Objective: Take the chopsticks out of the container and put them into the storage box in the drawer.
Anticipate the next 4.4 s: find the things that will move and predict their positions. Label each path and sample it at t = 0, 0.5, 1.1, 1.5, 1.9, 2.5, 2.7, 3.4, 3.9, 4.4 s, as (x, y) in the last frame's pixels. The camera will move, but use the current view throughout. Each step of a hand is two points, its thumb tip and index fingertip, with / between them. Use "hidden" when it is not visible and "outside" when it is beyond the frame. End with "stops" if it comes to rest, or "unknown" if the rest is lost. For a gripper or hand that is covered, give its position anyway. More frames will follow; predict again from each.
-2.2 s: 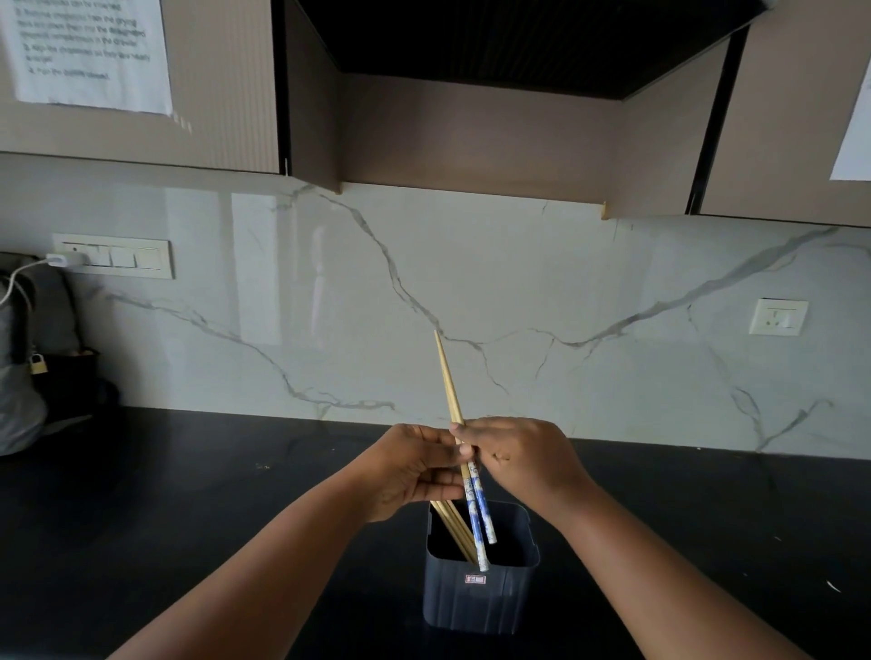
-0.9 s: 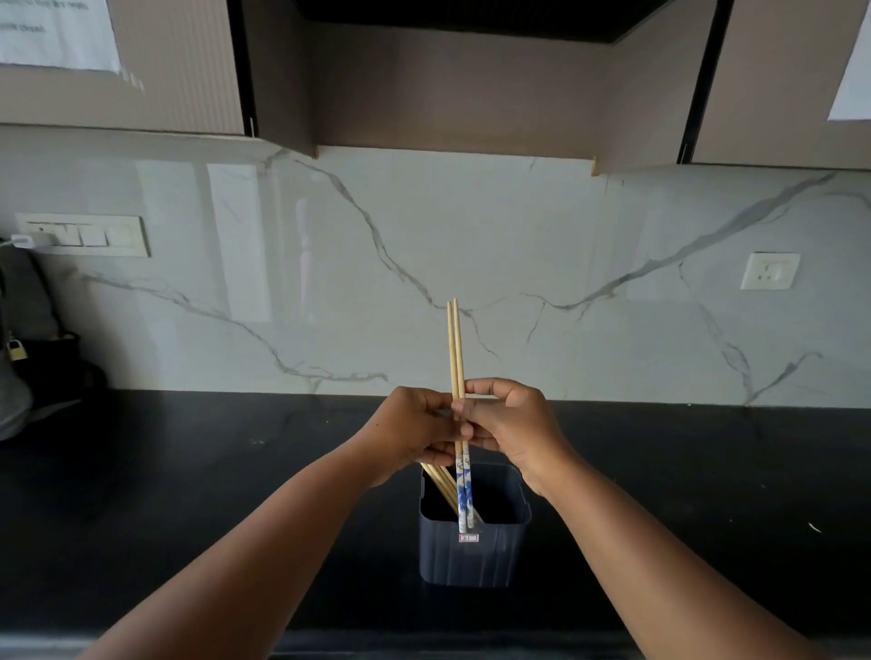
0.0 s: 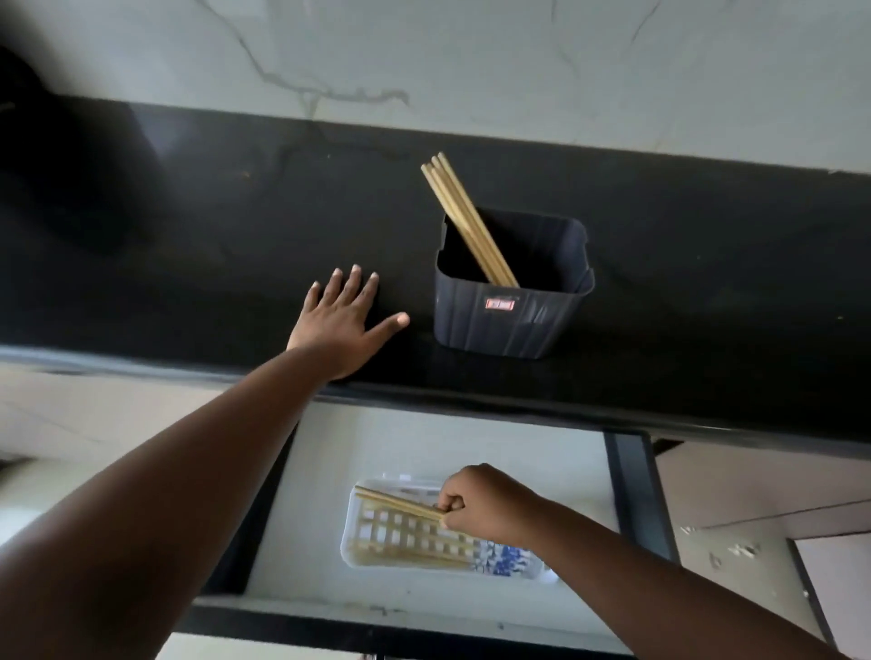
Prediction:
pair of wooden chopsticks with blue ends: (485, 241) (485, 241) (485, 241) (485, 241) (486, 247) (524, 167) (585, 84) (446, 351) (429, 559) (434, 552)
left hand: (403, 316)/(372, 271) (401, 313)/(373, 270) (403, 316)/(373, 269) (403, 315)/(374, 267) (402, 314)/(373, 266) (401, 314)/(373, 266) (401, 316)/(370, 266) (386, 335)/(364, 289) stops
right hand: (452, 516)/(444, 518) (459, 535)/(453, 550) (452, 514)/(441, 507) (510, 225)/(510, 224) (507, 261)/(508, 246) (514, 177)/(514, 181) (568, 105)/(569, 95) (446, 366)/(445, 357) (453, 545)/(463, 553) (470, 538)/(461, 554)

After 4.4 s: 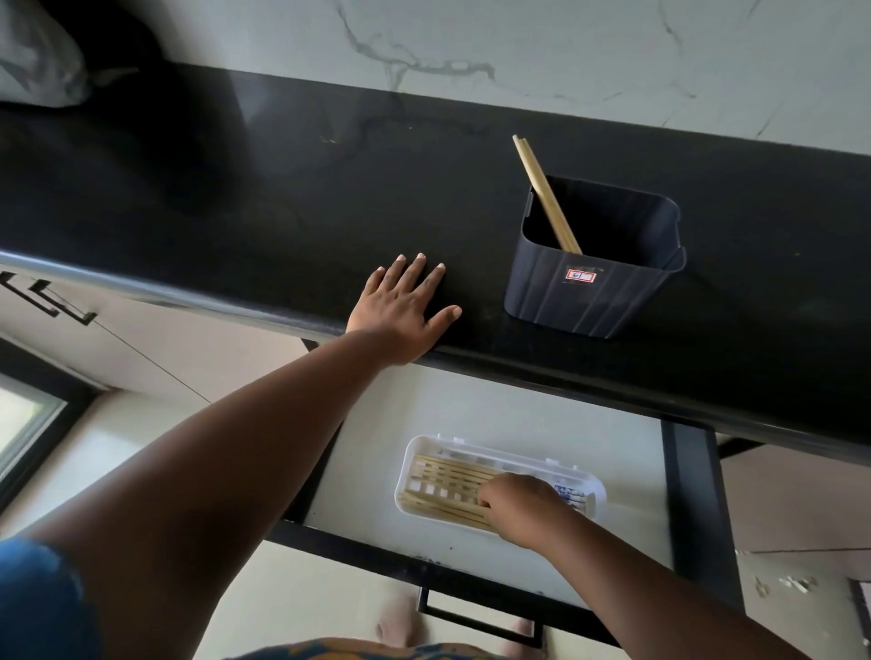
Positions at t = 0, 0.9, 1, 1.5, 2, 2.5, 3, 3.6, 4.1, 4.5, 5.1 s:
pair of wooden chopsticks with blue ends: (557, 215) (557, 215) (557, 215) (557, 215) (560, 224) (590, 181) outside (510, 437) (493, 483) (489, 478) (501, 474)
left hand: (455, 305)/(438, 261) (455, 305)/(435, 258) (454, 305)/(435, 258) (470, 299)/(452, 251) stops
right hand: (516, 507)/(506, 521) (534, 461)/(515, 464) (526, 443)/(514, 441) (594, 211)/(589, 210) (566, 242)/(560, 233) (586, 203)/(586, 197) outside (501, 447)/(503, 442) (505, 503)/(507, 510) (507, 492)/(490, 487) (542, 372)/(527, 366)

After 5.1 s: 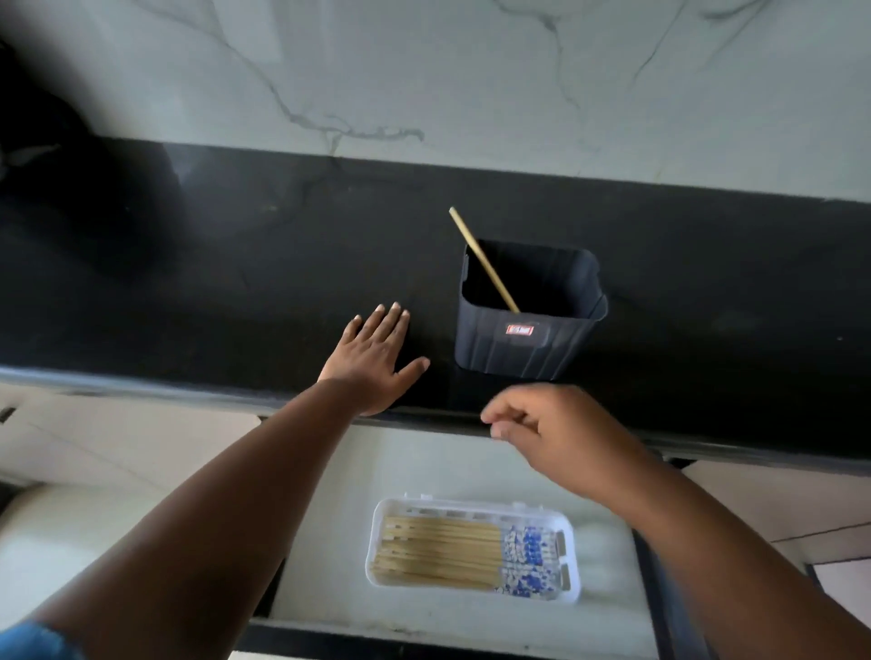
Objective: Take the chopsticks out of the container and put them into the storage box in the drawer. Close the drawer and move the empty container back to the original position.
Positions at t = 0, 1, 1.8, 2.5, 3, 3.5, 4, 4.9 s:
single wooden chopstick with blue end: (495, 279) (506, 259) (470, 403) (466, 532) (469, 539) hidden hidden hidden
kitchen drawer with black handle: (465, 542) (465, 542) (465, 542) (465, 542) (465, 542) (465, 542) (477, 609) (473, 530)
left hand: (424, 357)/(404, 308) (422, 354)/(402, 304) (423, 356)/(403, 307) (423, 356)/(404, 308) (427, 359)/(404, 311) (421, 578)/(398, 466) outside/(375, 648) (384, 615)/(377, 527)
right hand: (495, 425)/(480, 422) (504, 260)/(510, 267) (466, 405)/(469, 411) (495, 545)/(481, 555) (502, 538)/(503, 555) outside/(530, 599) outside (568, 643)/(585, 542)

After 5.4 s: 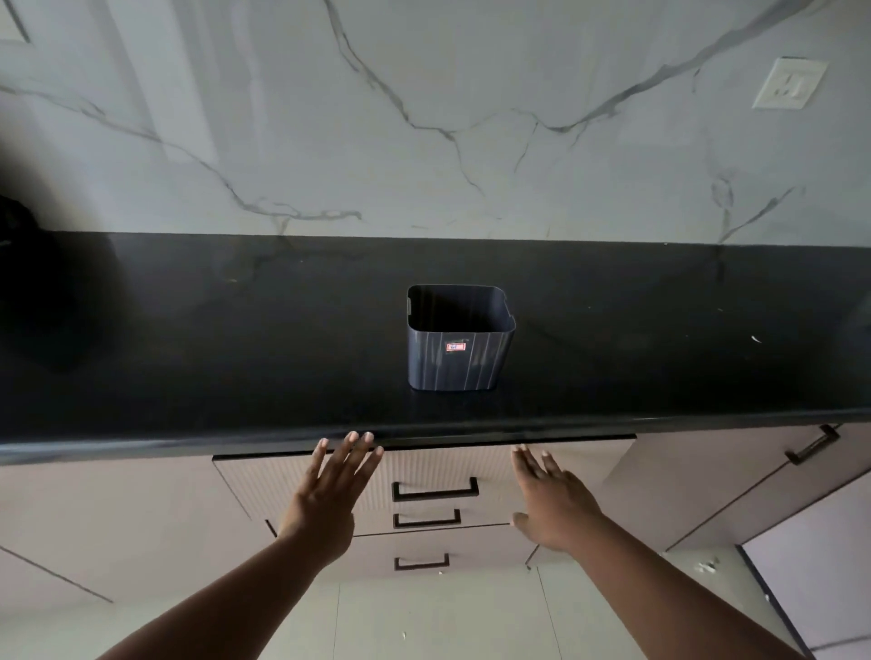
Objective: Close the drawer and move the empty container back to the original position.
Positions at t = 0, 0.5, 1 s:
kitchen drawer with black handle: (433, 479) (437, 466) (463, 427)
left hand: (348, 528)/(369, 446) (351, 506)/(381, 451) (386, 306)/(377, 305)
right hand: (510, 509)/(516, 443) (522, 510)/(508, 443) (521, 297)/(506, 307)

